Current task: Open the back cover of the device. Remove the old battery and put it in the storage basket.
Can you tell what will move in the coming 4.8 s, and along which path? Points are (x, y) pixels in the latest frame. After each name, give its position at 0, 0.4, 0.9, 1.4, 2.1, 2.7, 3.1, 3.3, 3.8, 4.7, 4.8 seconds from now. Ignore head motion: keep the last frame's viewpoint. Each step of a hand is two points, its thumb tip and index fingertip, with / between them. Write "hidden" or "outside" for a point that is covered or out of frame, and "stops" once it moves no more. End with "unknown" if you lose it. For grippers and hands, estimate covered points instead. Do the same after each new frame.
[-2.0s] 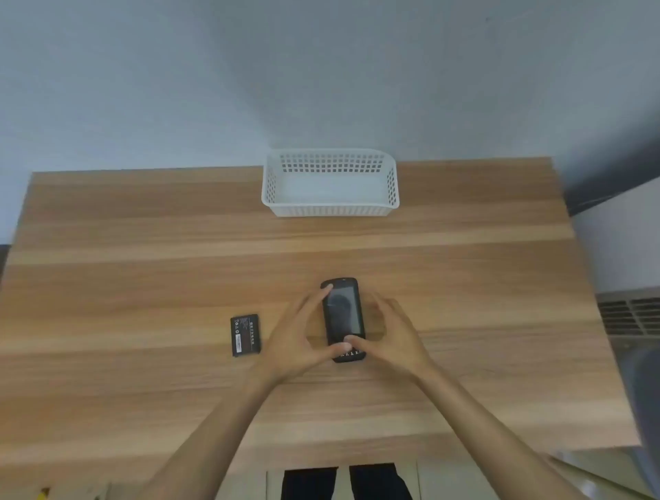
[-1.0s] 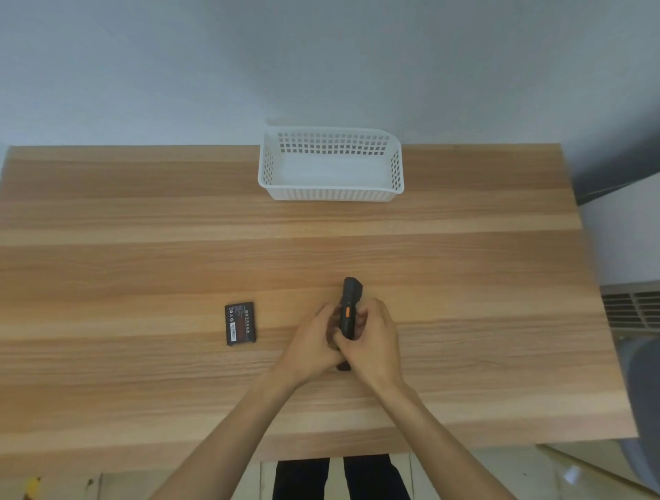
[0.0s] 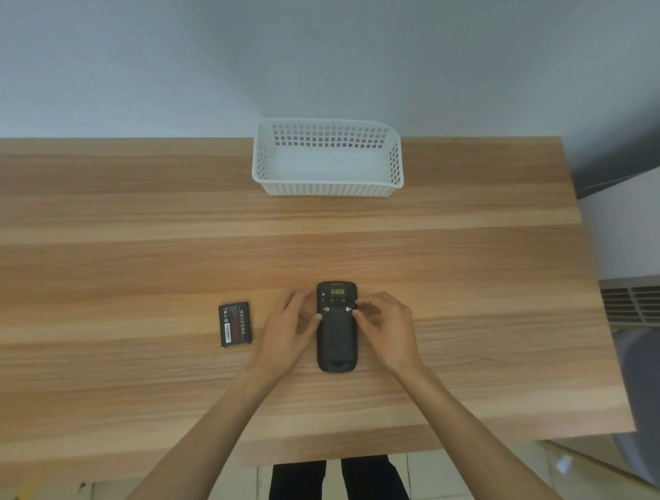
black back cover: (337, 335) (337, 335) (337, 335) (337, 335) (337, 333) (346, 340) (410, 326) (430, 324) (431, 321) (432, 327) (432, 327)
left hand: (318, 313)/(316, 288) (322, 309)/(322, 286) (319, 306)/(321, 295) (323, 302)/(321, 301) (322, 325)/(327, 303) (314, 309)/(325, 296) (315, 312)/(324, 298) (317, 315)/(325, 298) (329, 329)/(324, 296) (334, 360)/(326, 300) (333, 360)/(325, 300)
right hand: (356, 312)/(356, 303) (353, 310)/(355, 302) (353, 308)/(355, 305) (349, 304)/(354, 303) (327, 338)/(342, 309) (344, 346)/(344, 328) (424, 350)/(419, 340) (443, 354)/(442, 348) (423, 353)/(419, 340) (351, 362)/(356, 322) (350, 356)/(356, 322)

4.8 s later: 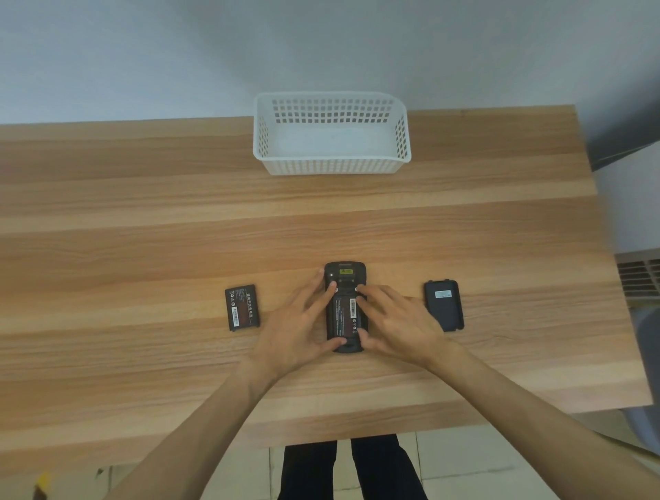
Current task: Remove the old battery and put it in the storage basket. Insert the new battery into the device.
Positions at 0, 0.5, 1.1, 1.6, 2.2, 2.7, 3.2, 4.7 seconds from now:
black labeled battery: (346, 315) (346, 315) (346, 312) (364, 192) (344, 131) (345, 141) stops
black labeled battery: (242, 307) (242, 307) (242, 307) (242, 307) (242, 307) (242, 307) (242, 304) (357, 337)
left hand: (343, 341)/(333, 281) (345, 341)/(333, 281) (347, 332)/(333, 280) (336, 342)/(325, 289) (335, 356)/(323, 299) (336, 353)/(323, 300) (271, 323)/(261, 292) (355, 362)/(346, 317)
right hand: (360, 336)/(365, 302) (362, 338)/(362, 294) (352, 333)/(355, 303) (382, 182)/(379, 184) (351, 129)/(357, 131) (353, 141)/(358, 140) (383, 223)/(367, 220) (358, 338)/(360, 305)

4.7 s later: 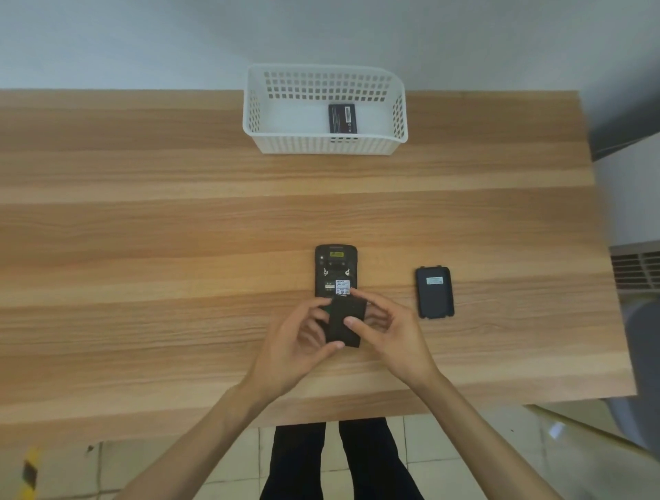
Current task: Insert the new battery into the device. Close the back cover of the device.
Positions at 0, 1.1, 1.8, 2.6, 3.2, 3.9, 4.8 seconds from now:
black back cover: (434, 292) (434, 292) (434, 292) (434, 292) (434, 292) (429, 258) (333, 280)
black labeled battery: (345, 321) (336, 309) (335, 302) (333, 297) (335, 306) stops
left hand: (342, 345)/(334, 300) (329, 318)/(338, 308) (330, 329)/(324, 290) (327, 315)/(324, 288) (326, 314)/(318, 286) (319, 292)/(320, 288) (320, 284)/(317, 271)
right hand: (346, 321)/(349, 288) (337, 341)/(339, 299) (342, 329)/(341, 300) (341, 312)/(339, 311) (434, 287)/(471, 268) (437, 264)/(438, 258) (347, 285)/(350, 253)

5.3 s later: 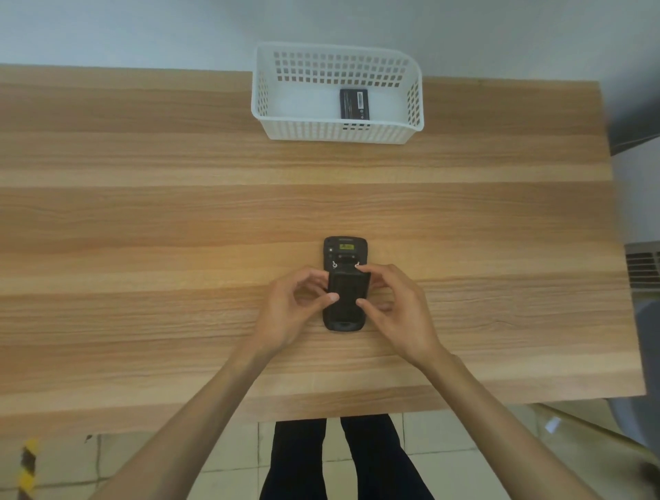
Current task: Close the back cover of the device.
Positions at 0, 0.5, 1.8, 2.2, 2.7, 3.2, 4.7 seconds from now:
left hand: (336, 297)/(334, 281) (335, 298)/(331, 268) (334, 279)/(337, 265) (341, 278)/(334, 261) (342, 273)/(331, 265) (341, 274)/(330, 263) (340, 293)/(324, 302)
right hand: (361, 301)/(361, 266) (356, 300)/(359, 265) (364, 279)/(362, 264) (362, 278)/(363, 262) (360, 275)/(364, 266) (363, 276)/(368, 266) (355, 293)/(370, 274)

